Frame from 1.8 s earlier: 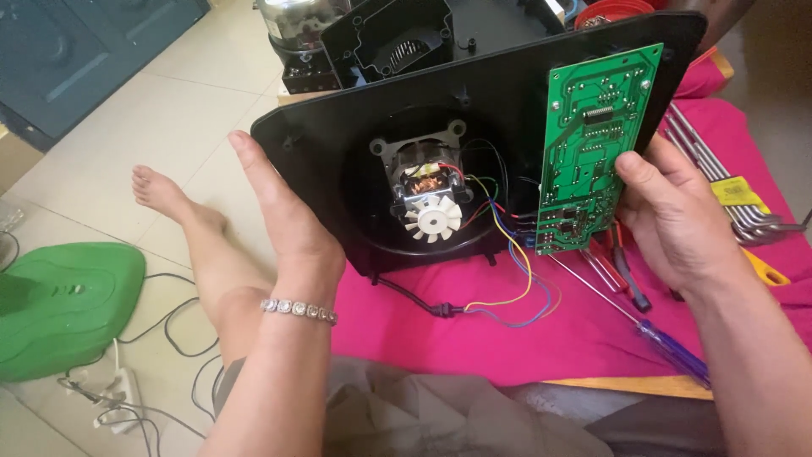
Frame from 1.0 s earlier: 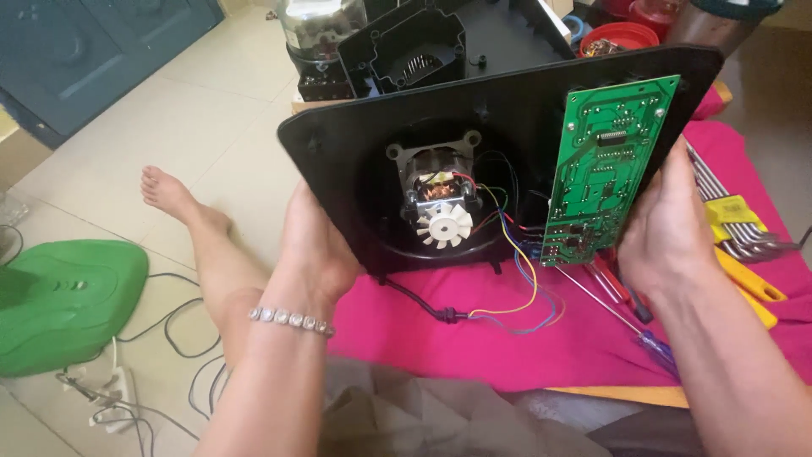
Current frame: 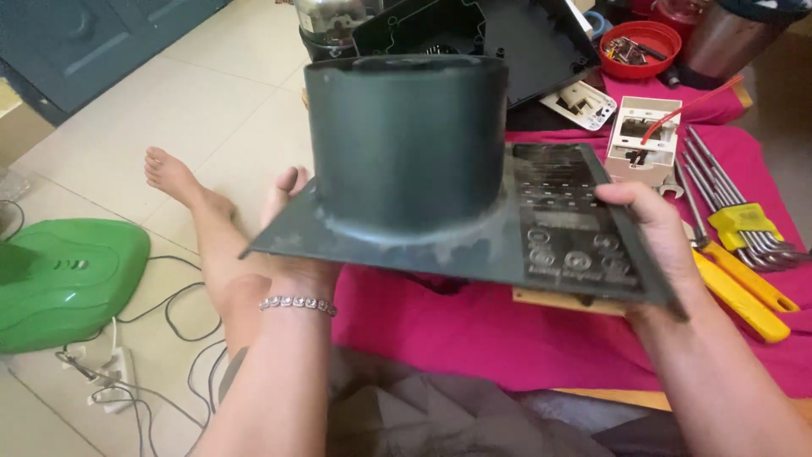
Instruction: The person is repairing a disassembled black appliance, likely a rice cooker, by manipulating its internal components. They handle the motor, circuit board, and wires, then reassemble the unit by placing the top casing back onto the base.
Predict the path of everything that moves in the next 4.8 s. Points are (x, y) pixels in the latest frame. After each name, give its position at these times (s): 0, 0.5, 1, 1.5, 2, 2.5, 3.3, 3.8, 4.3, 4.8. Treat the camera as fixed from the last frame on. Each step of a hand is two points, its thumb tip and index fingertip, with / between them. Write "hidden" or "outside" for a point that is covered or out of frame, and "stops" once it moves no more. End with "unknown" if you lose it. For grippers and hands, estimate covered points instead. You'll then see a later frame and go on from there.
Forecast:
dark appliance top casing with motor and circuit board: (457, 203) (480, 169) (479, 149) (479, 147) (479, 151) (474, 146) (474, 154) stops
left hand: (293, 174)/(312, 168) (328, 179)/(346, 159) (332, 162)/(356, 149) (321, 170)/(352, 158) (319, 166)/(352, 157) (524, 231)/(502, 197) (549, 206)/(547, 193) (546, 205)/(546, 193) (556, 213)/(547, 190) (556, 213)/(550, 193)
right hand: (612, 193)/(589, 188) (638, 148)/(584, 163) (631, 166)/(584, 204) (673, 209)/(651, 141) (630, 213)/(636, 151) (621, 196)/(629, 134) (650, 154)/(631, 150) (646, 154)/(626, 149) (648, 159)/(626, 158) (646, 160)/(621, 155)

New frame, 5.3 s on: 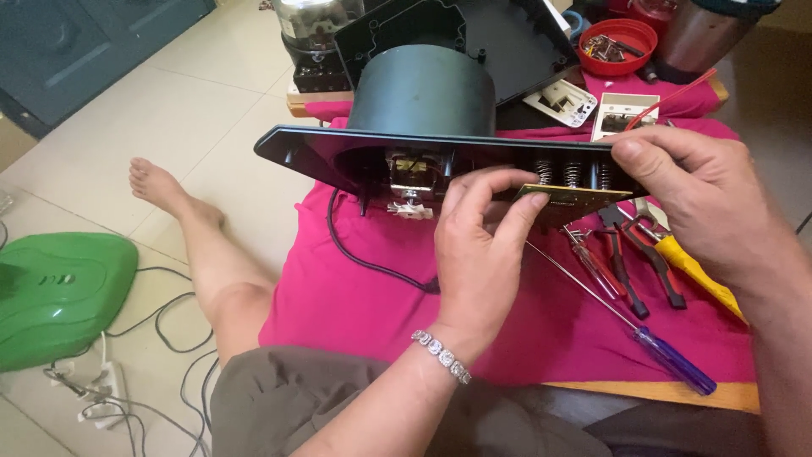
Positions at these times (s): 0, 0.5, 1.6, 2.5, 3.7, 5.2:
dark appliance top casing with motor and circuit board: (457, 147) (460, 141) (435, 141) (499, 178) (470, 148) (482, 149)
left hand: (538, 201)/(531, 182) (527, 220)/(510, 188) (236, 177)/(259, 150) (328, 108)/(347, 124) (310, 117)/(336, 122) (337, 129)/(346, 120)
right hand: (625, 148)/(604, 151) (626, 120)/(609, 116) (584, 68)/(576, 79) (741, 71)/(662, 70) (631, 174)/(566, 173) (627, 183)/(571, 184)

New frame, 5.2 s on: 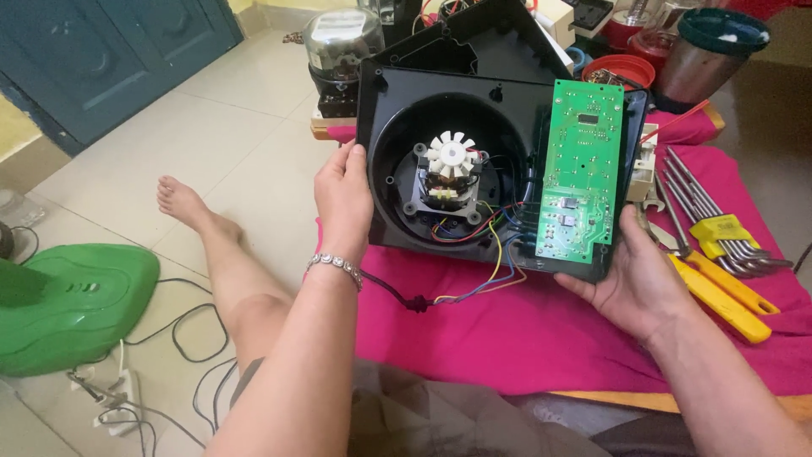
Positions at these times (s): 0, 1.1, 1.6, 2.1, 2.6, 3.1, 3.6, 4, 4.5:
left hand: (358, 152)/(365, 143) (355, 155)/(363, 145) (354, 158)/(360, 147) (354, 158)/(361, 148) (353, 159)/(361, 149) (353, 160)/(360, 148) (353, 163)/(357, 152) (338, 170)/(344, 156) (333, 175)/(339, 160)
right hand: (630, 203)/(577, 204) (632, 205)/(583, 210) (634, 203)/(579, 205) (641, 200)/(598, 202) (605, 230)/(596, 189) (582, 230)/(594, 178) (595, 219)/(537, 235) (543, 251)/(483, 283) (493, 269)/(459, 265)

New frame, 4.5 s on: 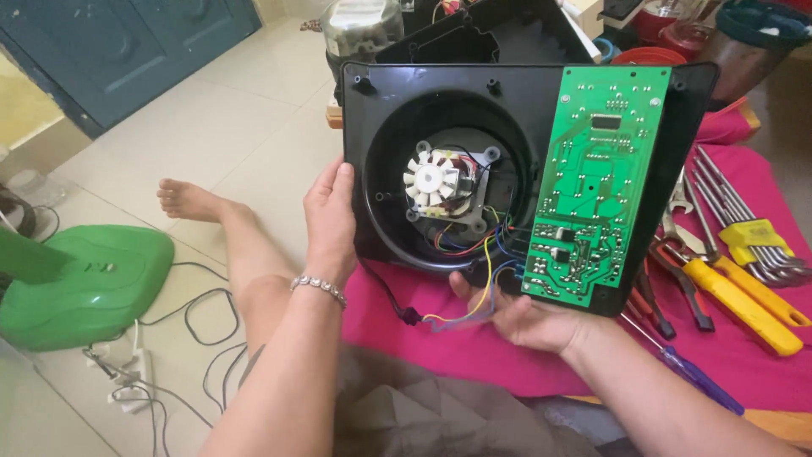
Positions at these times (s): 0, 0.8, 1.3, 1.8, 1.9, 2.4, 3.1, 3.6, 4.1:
dark appliance top casing with motor and circuit board: (507, 178) (568, 129) (522, 206) (522, 243) (522, 244) (526, 260) (523, 269) (533, 281) (511, 269)
left hand: (343, 168)/(348, 152) (391, 130)/(390, 111) (382, 114)/(409, 124) (409, 215)/(398, 183) (407, 210)/(399, 184) (420, 235)/(408, 200) (421, 245)/(406, 206) (419, 242)/(443, 248) (396, 242)/(423, 244)
right hand: (504, 268)/(468, 263) (589, 213)/(565, 198) (572, 226)/(538, 206) (590, 232)/(579, 189) (591, 231)/(577, 192) (594, 245)/(575, 209) (590, 255)/(575, 216) (593, 243)/(569, 204) (616, 221)/(596, 210)

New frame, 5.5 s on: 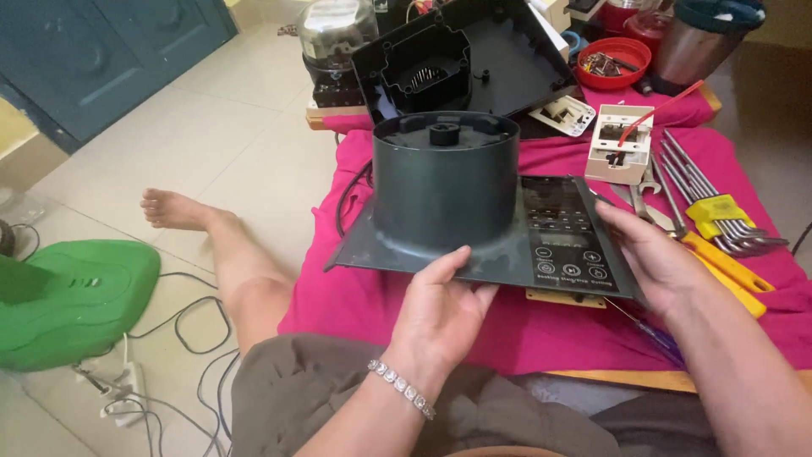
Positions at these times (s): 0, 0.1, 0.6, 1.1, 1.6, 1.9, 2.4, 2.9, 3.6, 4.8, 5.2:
left hand: (465, 255)/(474, 231) (473, 257)/(479, 242) (472, 286)/(482, 278) stops
right hand: (604, 213)/(580, 216) (599, 213)/(580, 204) (590, 222)/(576, 189) (591, 222)/(577, 189) stops

